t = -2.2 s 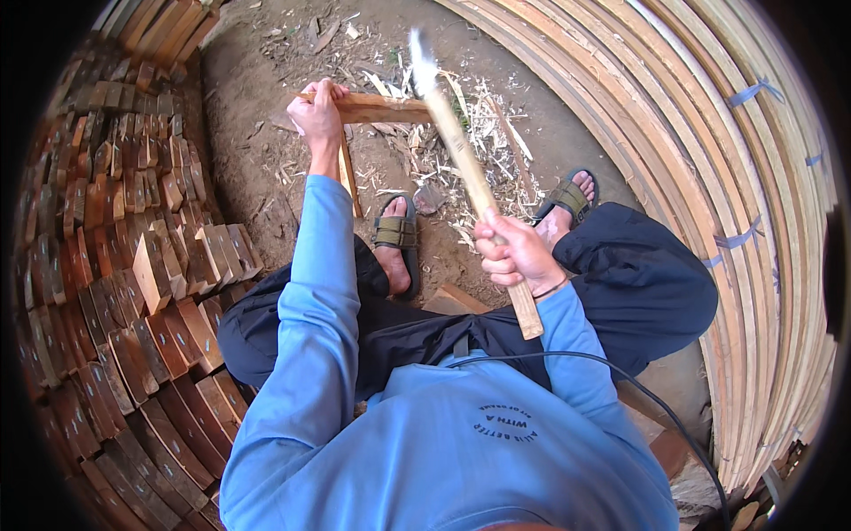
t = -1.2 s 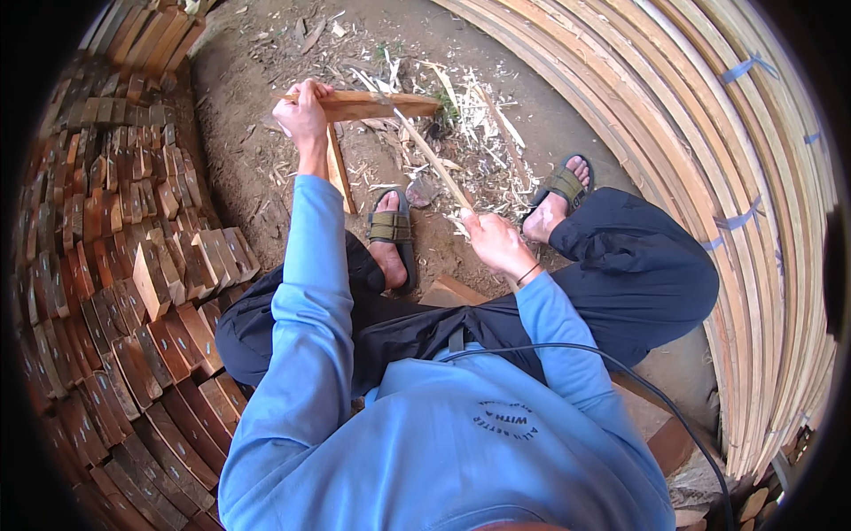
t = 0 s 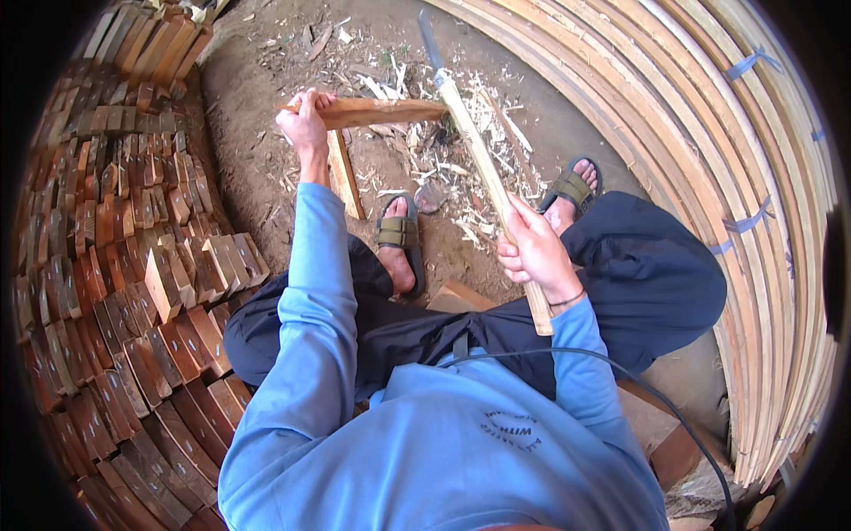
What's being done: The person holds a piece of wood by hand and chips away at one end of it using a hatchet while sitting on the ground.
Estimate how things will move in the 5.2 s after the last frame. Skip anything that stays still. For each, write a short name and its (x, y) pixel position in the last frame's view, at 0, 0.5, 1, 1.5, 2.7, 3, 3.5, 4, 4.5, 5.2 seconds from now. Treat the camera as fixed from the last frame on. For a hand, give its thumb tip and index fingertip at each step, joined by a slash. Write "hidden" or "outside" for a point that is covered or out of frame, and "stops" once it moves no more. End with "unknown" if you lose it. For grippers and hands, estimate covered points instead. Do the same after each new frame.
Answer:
long wooden-handled hatchet: (484, 162) (429, 170) (454, 172) (438, 174) (448, 174) (450, 183) (448, 180) (470, 163) (456, 181) (450, 174)
left hand: (315, 89)/(319, 102) (310, 95)/(314, 109) (335, 86)/(340, 101) (317, 91)/(324, 104) (318, 87)/(326, 98) (317, 89)/(322, 100) (317, 86)/(327, 94) (326, 78)/(333, 83) (327, 92)/(331, 99) (318, 85)/(324, 93)
right hand: (503, 217)/(492, 195) (466, 226)/(463, 203) (493, 222)/(471, 217) (475, 218)/(470, 190) (475, 226)/(487, 236) (476, 226)/(481, 250) (480, 223)/(489, 239) (491, 222)/(499, 242) (480, 222)/(482, 254) (471, 218)/(481, 241)

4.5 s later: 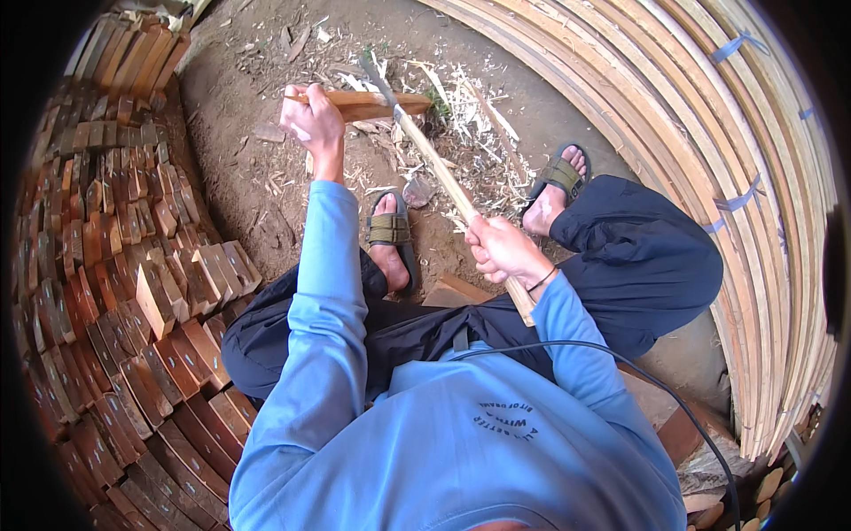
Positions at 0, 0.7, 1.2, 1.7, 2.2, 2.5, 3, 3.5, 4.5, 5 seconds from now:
long wooden-handled hatchet: (445, 174) (439, 167) (451, 142) (447, 174) (445, 146) (431, 163) (458, 154) (423, 161) (438, 152) (428, 136)
left hand: (310, 92)/(314, 99) (300, 85)/(306, 93) (302, 93)/(306, 102) (309, 86)/(313, 95) (309, 87)/(313, 96) (307, 90)/(311, 97) (309, 90)/(312, 99) (306, 94)/(310, 102) (329, 72)/(325, 83) (308, 95)/(311, 107)
right hand: (473, 213)/(476, 246) (463, 210)/(474, 232) (474, 200)/(486, 218) (476, 209)/(484, 239) (466, 196)/(479, 218) (454, 215)/(466, 234) (488, 196)/(494, 226) (450, 208)/(464, 226) (479, 192)/(477, 220) (459, 207)/(470, 222)

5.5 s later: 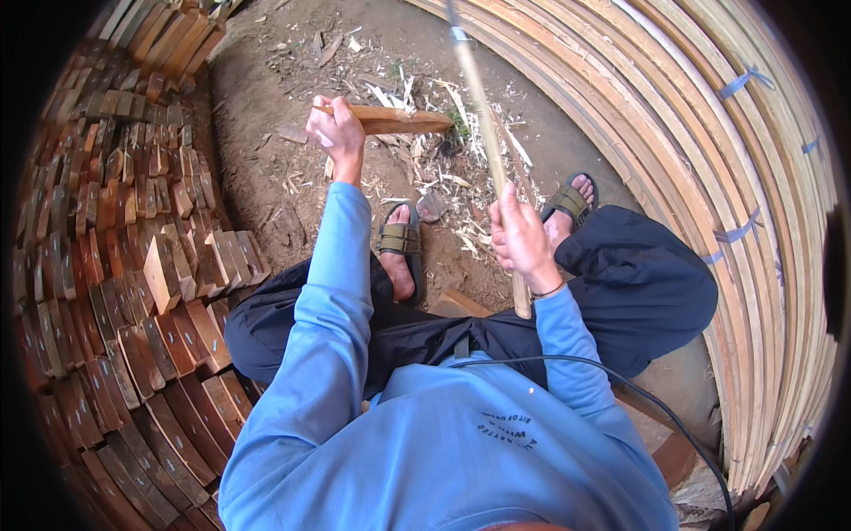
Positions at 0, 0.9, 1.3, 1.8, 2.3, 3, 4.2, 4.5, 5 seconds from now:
long wooden-handled hatchet: (491, 146) (445, 173) (474, 158) (472, 176) (442, 177) (452, 185) (463, 182) (471, 168) (463, 187)
right hand: (505, 190)/(495, 231) (472, 221)/(484, 250) (482, 202)/(488, 240) (495, 207)/(490, 241) (473, 223)/(477, 255) (478, 220)/(479, 252) (485, 215)/(486, 247) (481, 210)/(490, 242) (487, 215)/(491, 247)

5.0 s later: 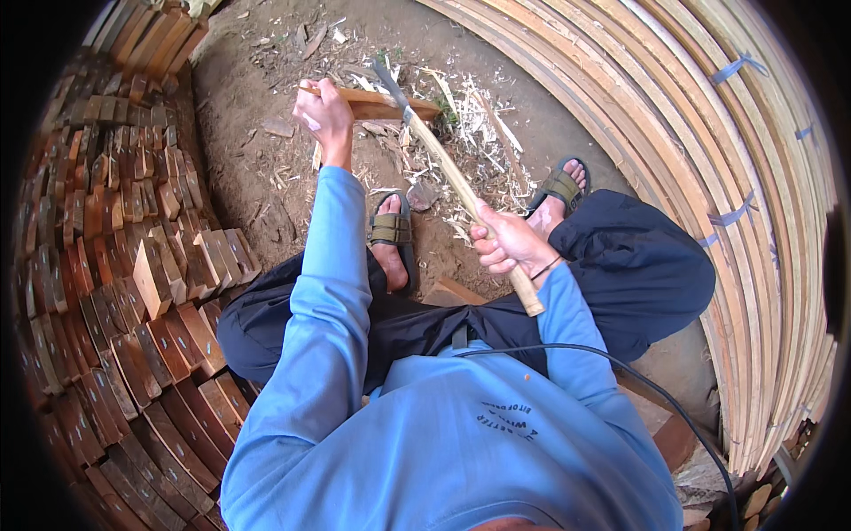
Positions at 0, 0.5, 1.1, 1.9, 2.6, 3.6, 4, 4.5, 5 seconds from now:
long wooden-handled hatchet: (453, 174) (436, 163) (436, 167) (437, 172) (438, 169) (452, 166) (458, 173) (439, 159) (430, 162)
right hand: (479, 202)/(484, 233) (461, 212)/(474, 234) (461, 215)/(474, 233) (458, 214)/(470, 237) (462, 216)/(475, 245) (480, 198)/(479, 226) (489, 208)/(470, 203) (469, 204)/(464, 182) (459, 212)/(456, 187)

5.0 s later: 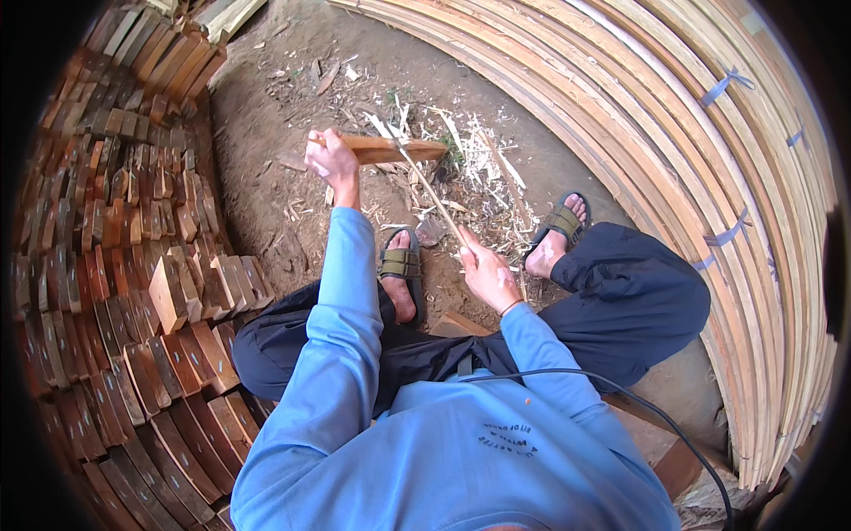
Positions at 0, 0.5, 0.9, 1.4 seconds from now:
long wooden-handled hatchet: (437, 202) (457, 211) (444, 200) (461, 178)
right hand: (465, 249)/(462, 225) (480, 242)/(467, 229) (464, 244)/(464, 220) (488, 224)/(470, 208)

